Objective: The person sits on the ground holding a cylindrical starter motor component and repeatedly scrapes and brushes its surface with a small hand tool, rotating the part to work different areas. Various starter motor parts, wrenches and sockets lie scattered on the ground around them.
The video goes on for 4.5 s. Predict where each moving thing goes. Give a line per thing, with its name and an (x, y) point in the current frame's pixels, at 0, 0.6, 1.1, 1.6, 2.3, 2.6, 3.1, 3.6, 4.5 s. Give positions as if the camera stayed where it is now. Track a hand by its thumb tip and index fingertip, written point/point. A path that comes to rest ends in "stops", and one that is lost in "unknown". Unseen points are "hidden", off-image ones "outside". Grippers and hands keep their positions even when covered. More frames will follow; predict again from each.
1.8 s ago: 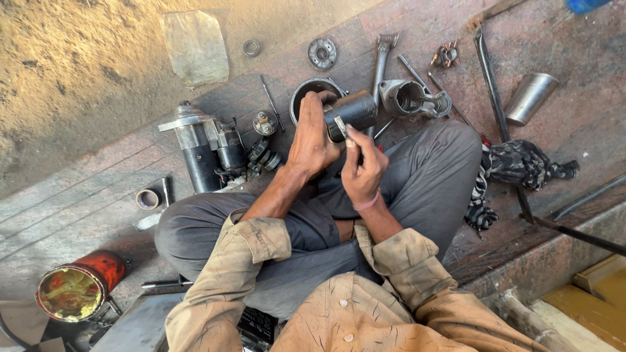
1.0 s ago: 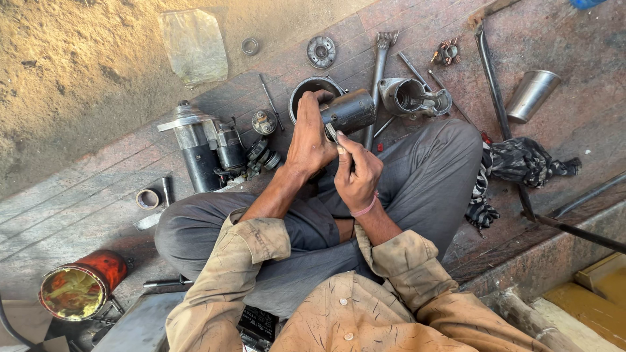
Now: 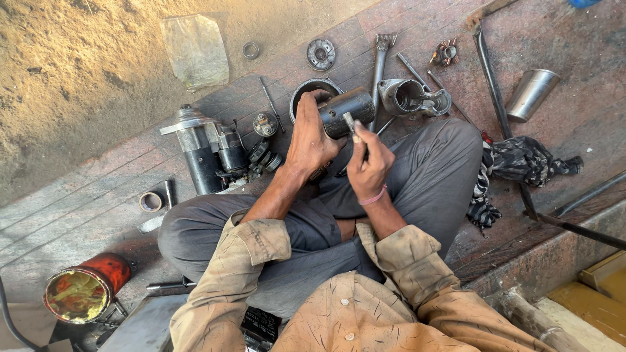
small flat metal scraper: (351, 126) (338, 131) (350, 121) (362, 117) (346, 125) (348, 126) (353, 122) (365, 114) (359, 118)
right hand: (355, 139)/(354, 127) (350, 140)/(347, 129) (357, 132)/(356, 125) (361, 129)/(362, 118) (355, 135)/(354, 120) (354, 139)/(355, 124) (361, 132)/(361, 121) (367, 127)/(368, 118) (362, 128)/(364, 120)

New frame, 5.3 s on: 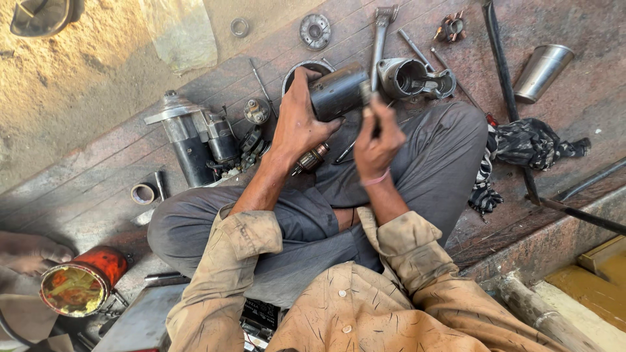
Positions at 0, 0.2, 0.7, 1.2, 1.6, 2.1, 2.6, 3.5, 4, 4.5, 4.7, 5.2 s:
dark cylindrical starter motor housing: (338, 92) (338, 93) (335, 95) (334, 97) (336, 96) (338, 98) (339, 98) (339, 98) (339, 99) (336, 102) (335, 106) (331, 110)
small flat metal scraper: (367, 97) (364, 96) (363, 101) (354, 105) (359, 104) (366, 97) (362, 100) (374, 99) (367, 99) (364, 90) (364, 96) (363, 101)
left hand: (342, 120)/(315, 76) (341, 121)/(315, 77) (337, 124)/(314, 83) (334, 125)/(314, 82) (335, 123)/(316, 80) (334, 125)/(316, 83) (333, 128)/(318, 85) (333, 128)/(319, 83) (333, 128)/(318, 82) (332, 129)/(320, 80) (333, 131)/(319, 84) (330, 135)/(317, 88)
right hand: (370, 108)/(374, 97) (365, 110)/(368, 99) (365, 117)/(366, 105) (360, 118)/(361, 106) (371, 114)/(374, 100) (370, 111)/(371, 99) (370, 111)/(371, 96) (379, 107)/(381, 93) (376, 104)/(377, 91) (375, 88)/(375, 83) (375, 94)/(373, 89) (377, 101)/(371, 98)

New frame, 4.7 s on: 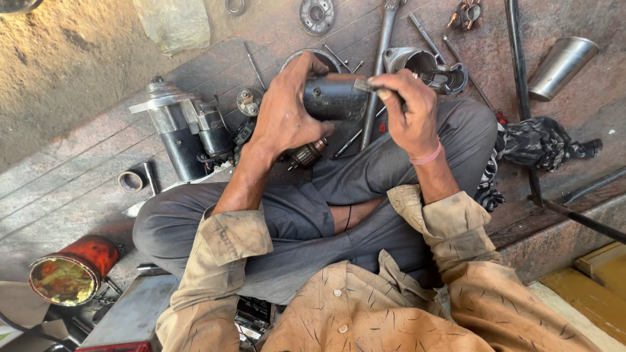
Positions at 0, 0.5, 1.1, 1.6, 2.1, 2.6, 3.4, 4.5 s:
small flat metal scraper: (367, 86) (366, 93) (367, 100) (363, 108) (369, 99) (364, 110) (370, 98) (364, 105)
right hand: (380, 85)/(377, 80) (381, 93)/(375, 90) (379, 97)/(376, 94) (378, 105)/(373, 103) (381, 100)/(376, 97) (378, 110)/(371, 108) (383, 99)/(378, 95) (380, 106)/(372, 104)

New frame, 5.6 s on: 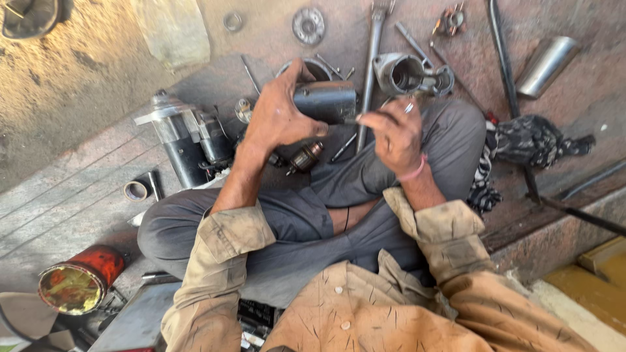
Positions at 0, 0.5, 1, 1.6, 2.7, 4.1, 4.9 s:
dark cylindrical starter motor housing: (325, 102) (337, 95) (339, 94) (340, 94) (344, 93) stops
small flat metal scraper: (355, 120) (367, 90) (340, 110) (349, 101) (345, 108) (341, 110) (365, 96)
left hand: (322, 126)/(308, 81) (333, 123)/(318, 73) (336, 123)/(324, 71) (334, 129)/(323, 57) (339, 126)/(330, 70) (345, 122)/(337, 60) (339, 123)/(339, 60)
right hand: (376, 117)/(366, 114) (375, 100)/(376, 88) (355, 114)/(354, 102) (358, 111)/(359, 99) (357, 115)/(357, 101) (358, 112)/(354, 101) (369, 103)/(365, 93)

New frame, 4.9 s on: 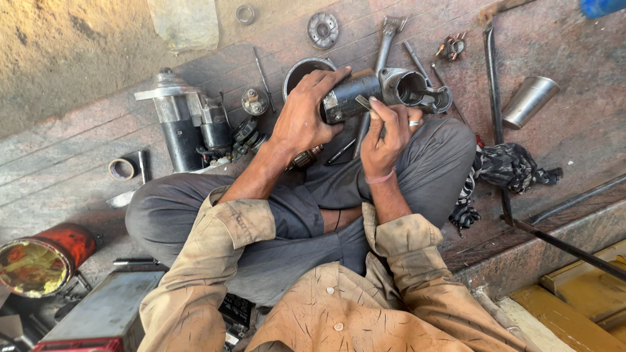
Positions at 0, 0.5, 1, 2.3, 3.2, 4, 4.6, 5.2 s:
dark cylindrical starter motor housing: (350, 97) (351, 99) (348, 100) (340, 97) (342, 100) (340, 95) (336, 94) (336, 92)
small flat metal scraper: (366, 105) (359, 107) (362, 104) (367, 101) (342, 114) (362, 103) (371, 100) (362, 99)
left hand: (338, 128)/(346, 67) (339, 129)/(347, 71) (332, 130)/(342, 77) (332, 127)/(333, 73) (334, 127)/(338, 76) (337, 124)/(335, 71) (333, 121)/(327, 72) (333, 121)/(327, 71)
right hand: (369, 112)/(367, 102) (365, 119)/(368, 106) (362, 118)/(365, 106) (363, 115)/(368, 102) (353, 121)/(355, 108) (362, 115)/(366, 103) (370, 113)/(376, 101) (366, 108)/(368, 98)

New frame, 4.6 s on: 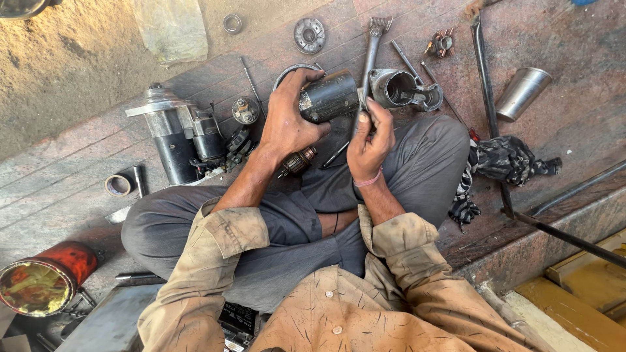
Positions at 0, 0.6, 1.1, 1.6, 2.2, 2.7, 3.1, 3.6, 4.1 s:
small flat metal scraper: (363, 101) (354, 101) (347, 104) (357, 97) (360, 96) (353, 100) (358, 99) (351, 101) (357, 102)
right hand: (363, 114)/(368, 102) (358, 109)/(360, 99) (357, 112)/(358, 101) (360, 108)/(361, 98) (361, 107)/(363, 97) (358, 108)/(361, 99) (357, 111)/(361, 101) (354, 111)/(355, 104) (362, 111)/(366, 100)

